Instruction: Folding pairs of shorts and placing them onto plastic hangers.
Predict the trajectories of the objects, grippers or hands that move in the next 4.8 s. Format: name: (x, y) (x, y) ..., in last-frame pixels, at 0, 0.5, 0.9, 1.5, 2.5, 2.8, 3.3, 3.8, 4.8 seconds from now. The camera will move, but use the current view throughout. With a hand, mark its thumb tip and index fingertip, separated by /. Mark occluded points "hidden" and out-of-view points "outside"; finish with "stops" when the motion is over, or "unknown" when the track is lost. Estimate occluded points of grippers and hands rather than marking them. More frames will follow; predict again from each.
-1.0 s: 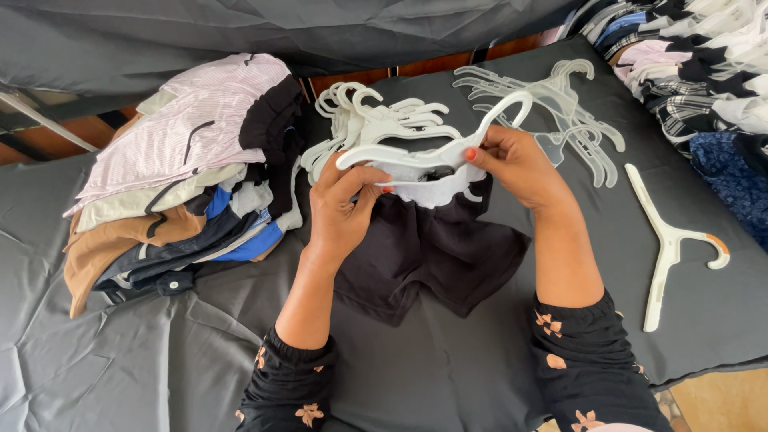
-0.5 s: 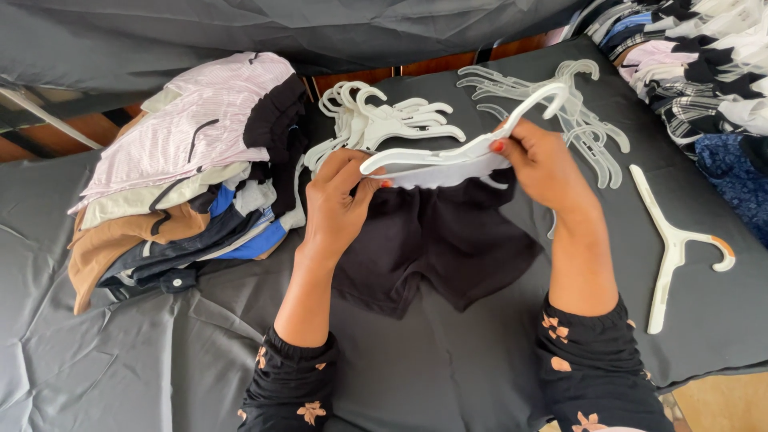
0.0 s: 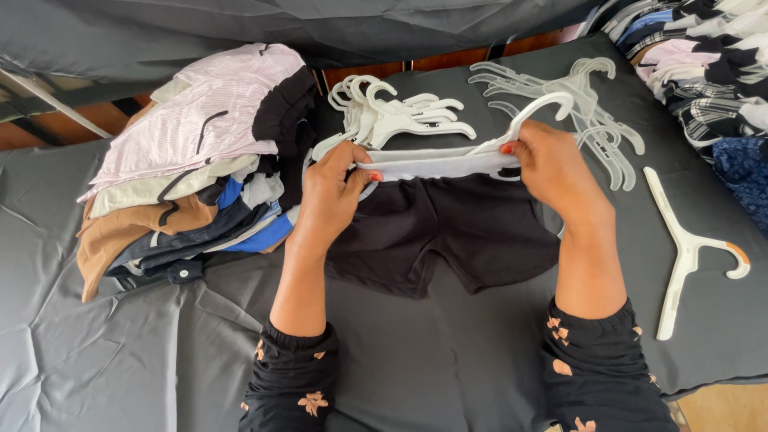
black shorts with light gray waistband: (438, 220) (423, 228) (426, 227) (427, 208) (426, 193) (421, 203) (423, 195) (420, 200) (445, 187)
white plastic hanger: (494, 146) (445, 168) (455, 158) (424, 122) (417, 111) (420, 127) (407, 116) (422, 126) (481, 91)
left hand: (381, 171)/(367, 165) (404, 183)/(395, 178) (400, 199)/(395, 141) (368, 164)/(355, 139) (372, 156)/(362, 143) (375, 164)/(365, 159) (360, 156)/(353, 151) (376, 160)/(365, 151) (379, 162)/(362, 126)
right hand: (499, 141)/(512, 150) (445, 173)/(460, 171) (455, 156)/(470, 154) (500, 164)/(501, 124) (489, 144)/(502, 99) (477, 152)/(489, 143) (495, 167)/(499, 119) (464, 170)/(479, 106) (508, 133)/(525, 105)

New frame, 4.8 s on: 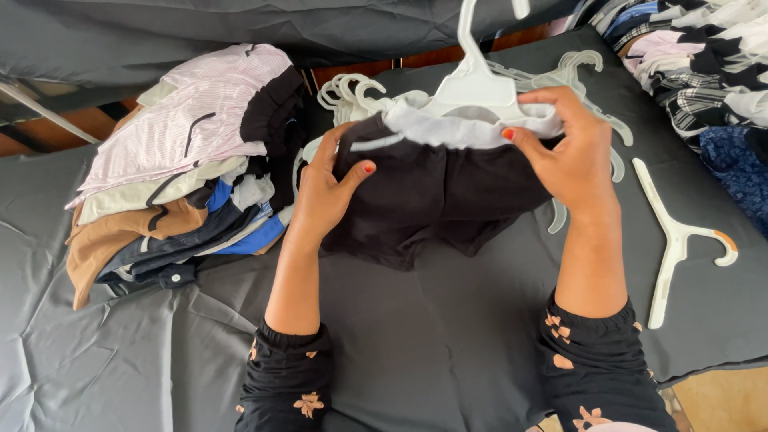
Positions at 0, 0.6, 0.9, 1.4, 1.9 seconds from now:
black shorts with light gray waistband: (442, 182) (464, 143) (474, 115) (476, 127) (544, 109)
white plastic hanger: (475, 86) (563, 36) (591, 24) (601, 29) (699, 15)
left hand: (376, 159)/(358, 123) (343, 158)/(326, 180) (321, 146)/(324, 147) (301, 128)/(307, 144) (365, 132)/(365, 127)
right hand: (504, 128)/(519, 100) (569, 93)/(603, 70) (583, 91)/(622, 66) (591, 104)/(627, 76) (671, 109)/(723, 66)

